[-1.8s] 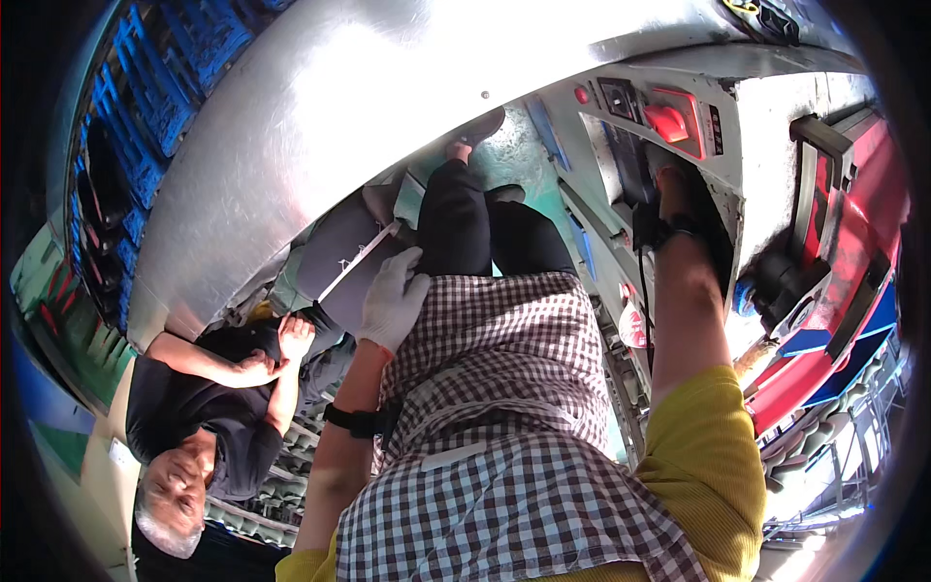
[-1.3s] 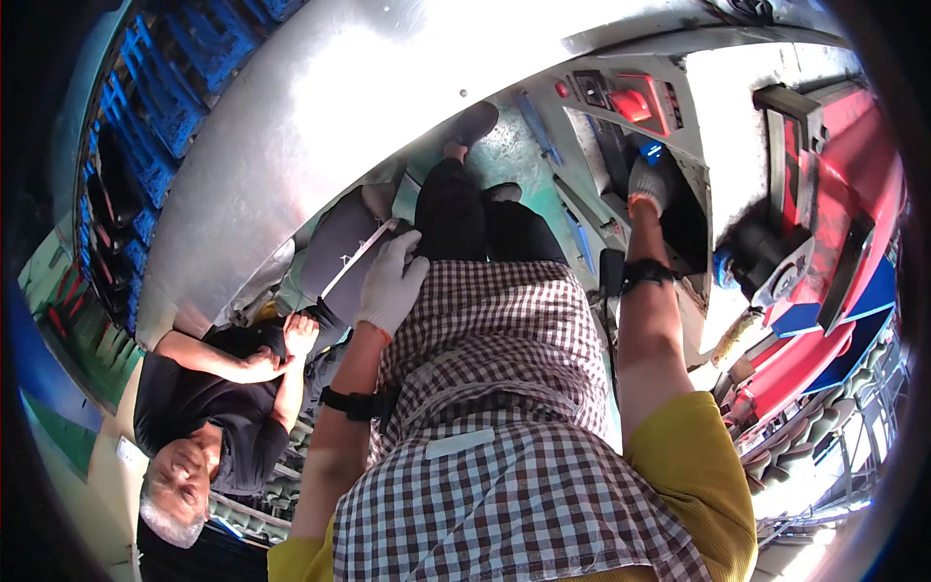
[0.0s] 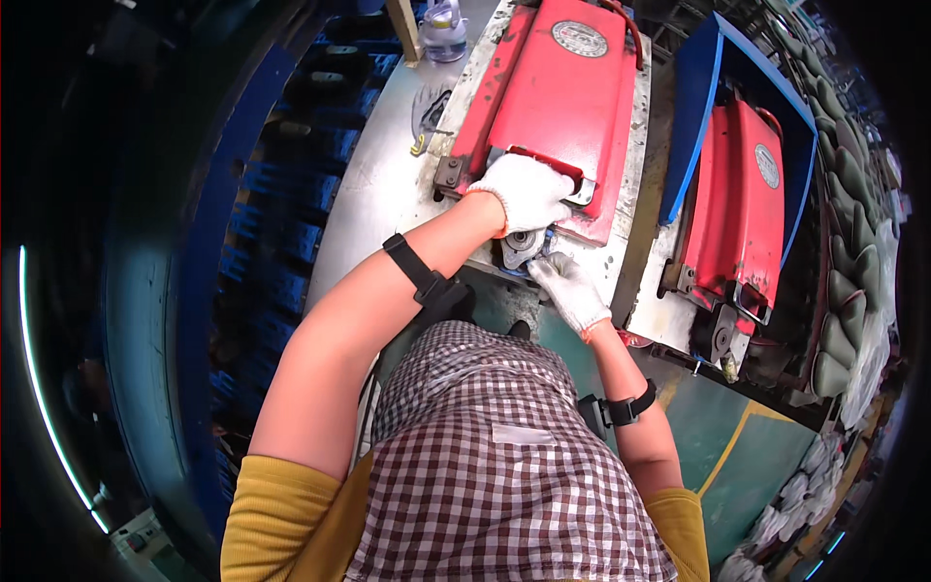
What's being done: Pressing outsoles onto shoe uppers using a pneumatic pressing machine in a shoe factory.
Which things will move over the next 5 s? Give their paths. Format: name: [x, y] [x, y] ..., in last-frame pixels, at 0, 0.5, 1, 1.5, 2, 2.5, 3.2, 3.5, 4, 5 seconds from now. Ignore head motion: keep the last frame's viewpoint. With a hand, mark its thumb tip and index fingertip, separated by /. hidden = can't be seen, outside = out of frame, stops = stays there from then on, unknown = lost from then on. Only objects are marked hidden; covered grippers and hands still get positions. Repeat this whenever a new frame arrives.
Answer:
red press lid with black handle: [560, 109] [559, 108] [563, 107] [577, 100] stops
red press lid with black handle: [742, 204] [742, 204] [742, 204] [742, 204] [735, 204] [794, 213] [792, 142] stops
locking lever with brass-colored handle: [535, 262] [537, 262] [537, 256] [587, 286] [587, 286] [587, 286] [587, 286] [587, 286] [572, 290] [601, 316]
locking lever with brass-colored handle: [729, 364] [729, 364] [729, 364] [729, 347] [701, 362] [711, 363] stops
black shoe on green last: hidden hidden hidden hidden hidden hidden [624, 193] [427, 187] [319, 212] [301, 178]
left hand: [561, 213]/[548, 198] [572, 221]/[554, 205] [583, 220]/[553, 205] [620, 234]/[631, 215] [724, 320]/[746, 313] [846, 257]/[860, 247] [638, 251]/[621, 187] [415, 219]/[430, 199] [312, 182]/[315, 191] [251, 286]/[264, 285]
right hand: [531, 270]/[541, 277] [540, 263]/[544, 277] [527, 267]/[535, 276] [734, 334]/[735, 340] [693, 363]/[698, 362] [710, 233]/[734, 223] [694, 256]/[665, 219] [570, 255]/[558, 202] [579, 308]/[573, 282] [599, 326]/[599, 300]

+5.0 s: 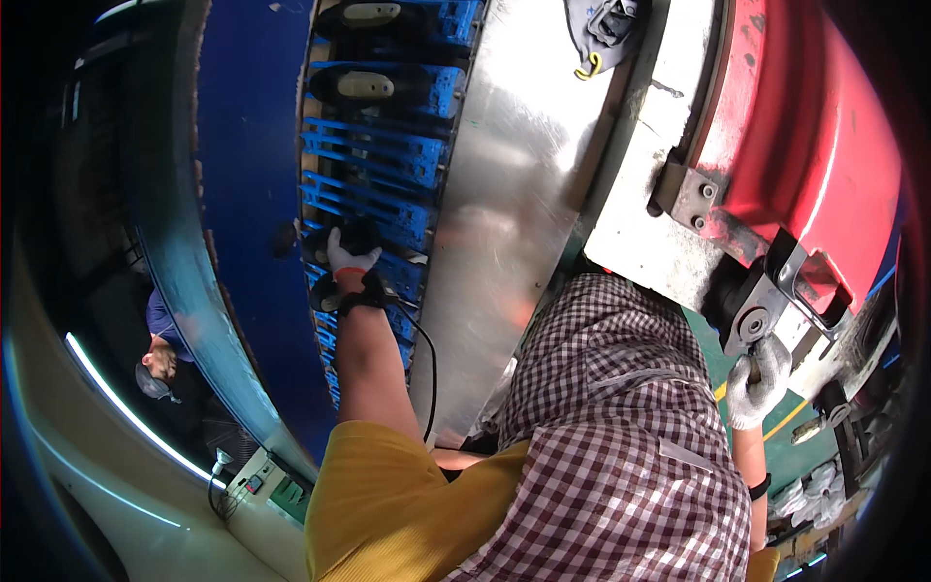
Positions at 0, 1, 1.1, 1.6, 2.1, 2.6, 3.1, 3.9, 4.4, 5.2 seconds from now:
locking lever with brass-colored handle: [754, 354] [730, 344] stops
locking lever with brass-colored handle: [810, 428] [810, 428] [810, 428] [810, 428] [810, 428] [810, 428] [806, 435] [817, 405] [829, 407] [831, 416]
black shoe on green last: [349, 240] [876, 345] [880, 341] hidden hidden hidden hidden hidden hidden hidden
left hand: [333, 227]/[349, 221] [808, 426]/[847, 325] [829, 423]/[869, 324] unknown
right hand: [747, 361]/[759, 339] [810, 419]/[870, 352] [831, 416]/[875, 353] [880, 278]/[900, 270] [875, 282]/[896, 275] [822, 400]/[820, 395] [793, 408]/[783, 394] [834, 374]/[831, 373] [844, 366]/[837, 368] [846, 375]/[837, 376]

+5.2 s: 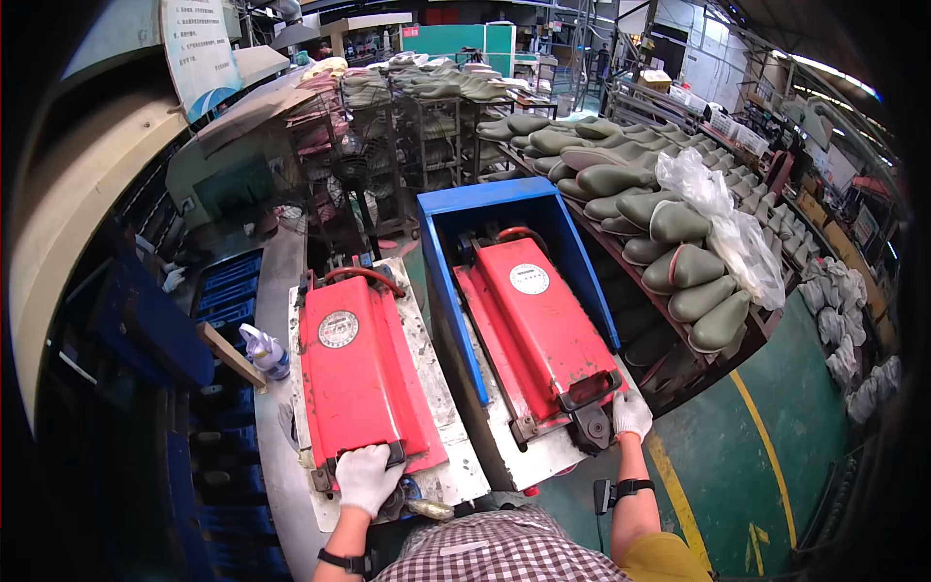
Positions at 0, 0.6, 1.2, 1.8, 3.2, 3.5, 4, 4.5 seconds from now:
locking lever with brass-colored handle: [425, 508] [425, 508] [425, 508] [425, 508] [425, 508] [425, 508] [425, 508] [404, 538]
locking lever with brass-colored handle: [611, 425] [625, 418] [643, 427] [644, 430] [649, 431] [639, 430] [623, 427] [623, 427]
left hand: [399, 468]/[387, 464] [437, 523]/[431, 519] [459, 525]/[454, 521] [471, 527]/[467, 523] [469, 537]/[465, 528] [430, 549]/[424, 549] [387, 469]/[377, 455] [408, 463]/[387, 463]
right hand: [619, 393]/[624, 401] [629, 393]/[635, 398] [646, 396]/[648, 399] [648, 396]/[647, 403] [646, 396]/[646, 400] [643, 394]/[647, 401] [465, 487]/[462, 473] [386, 516]/[397, 538]

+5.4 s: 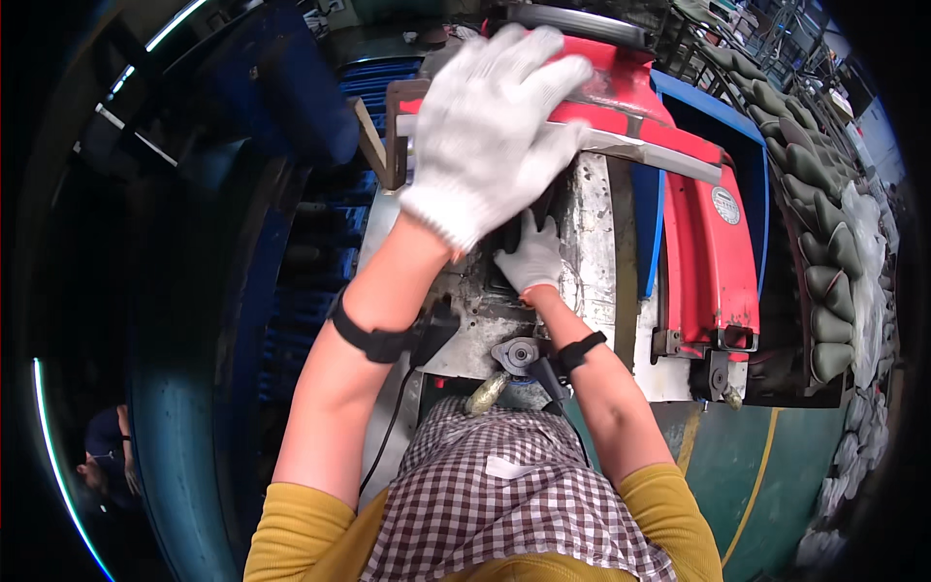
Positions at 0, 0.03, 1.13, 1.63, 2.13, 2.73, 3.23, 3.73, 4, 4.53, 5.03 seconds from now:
red press lid with black handle: [596, 95] [600, 97] [551, 114] [551, 114] [551, 114] [551, 114] [551, 114] [602, 92] [611, 103] [555, 195] [537, 220]
black shoe on green last: [521, 230] [527, 234] [323, 319] [306, 305] [306, 305] hidden hidden hidden hidden hidden hidden
black shoe on green last: hidden hidden hidden hidden [293, 413] [330, 401] [495, 289] [518, 195] [513, 195] hidden hidden
left hand: [574, 122]/[584, 63] [550, 146]/[562, 93] [301, 306]/[308, 310] [281, 322]/[275, 332] [267, 405]/[279, 402] [337, 420]/[342, 413] [470, 345]/[431, 301] [548, 59]/outside [590, 56]/[586, 12] [598, 201]/[573, 178] [564, 326]/[540, 315]
right hand: [503, 251]/[533, 209] [510, 251]/[540, 209] [523, 350]/[519, 325] [523, 353]/[519, 328] [525, 348]/[521, 327] [522, 342]/[519, 326] [522, 298]/[508, 265] [499, 230]/[531, 192] [498, 238]/[531, 200] [586, 319]/[583, 315] [525, 406]/[509, 400]

